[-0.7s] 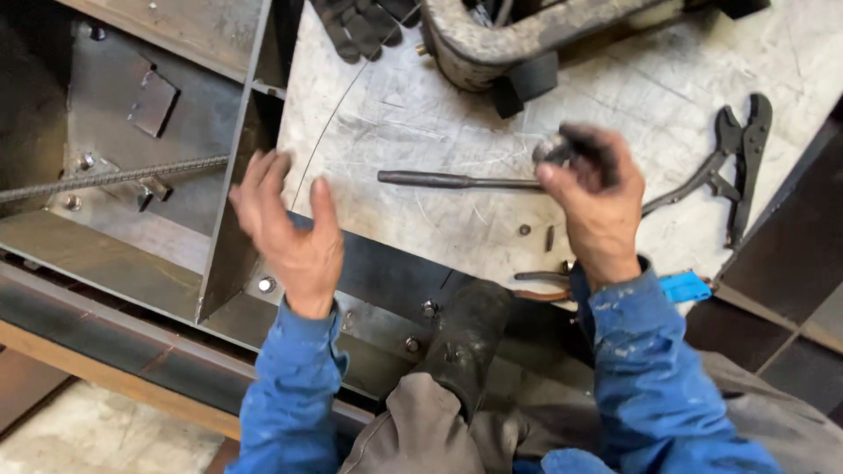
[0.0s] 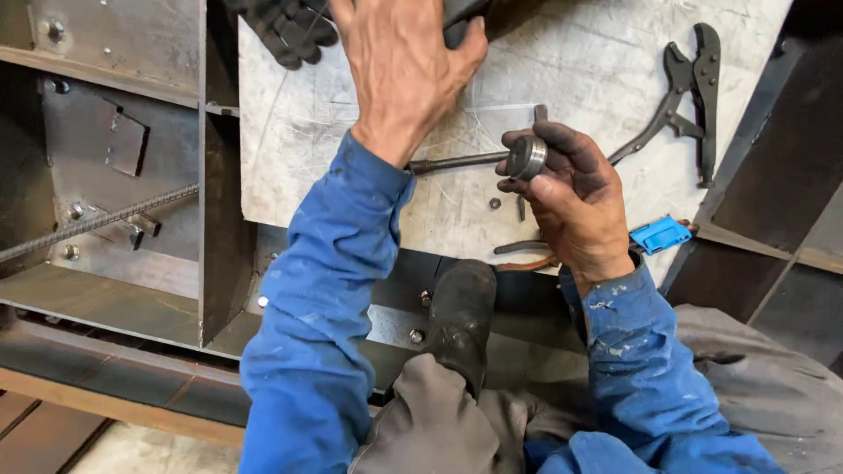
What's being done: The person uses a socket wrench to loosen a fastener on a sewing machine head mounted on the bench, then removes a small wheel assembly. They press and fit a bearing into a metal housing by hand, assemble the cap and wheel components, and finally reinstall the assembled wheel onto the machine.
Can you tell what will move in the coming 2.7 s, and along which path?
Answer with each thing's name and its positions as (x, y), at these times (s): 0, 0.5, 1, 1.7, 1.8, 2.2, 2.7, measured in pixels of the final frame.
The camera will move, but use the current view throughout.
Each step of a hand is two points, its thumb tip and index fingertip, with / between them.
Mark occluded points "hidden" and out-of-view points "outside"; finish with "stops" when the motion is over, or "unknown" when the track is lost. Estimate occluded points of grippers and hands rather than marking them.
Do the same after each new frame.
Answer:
small round metal wheel: (526, 157) (563, 189) (525, 197) (473, 87) (476, 83) (489, 87) (487, 87)
machine with worn metal frame: (465, 48) (482, 64) (505, 87) stops
right hand: (539, 190)/(542, 133) (561, 195)/(556, 157) (545, 203)/(548, 167) (572, 231)/(571, 198) (573, 235)/(572, 204) (561, 240)/(561, 213) (559, 238)/(556, 212)

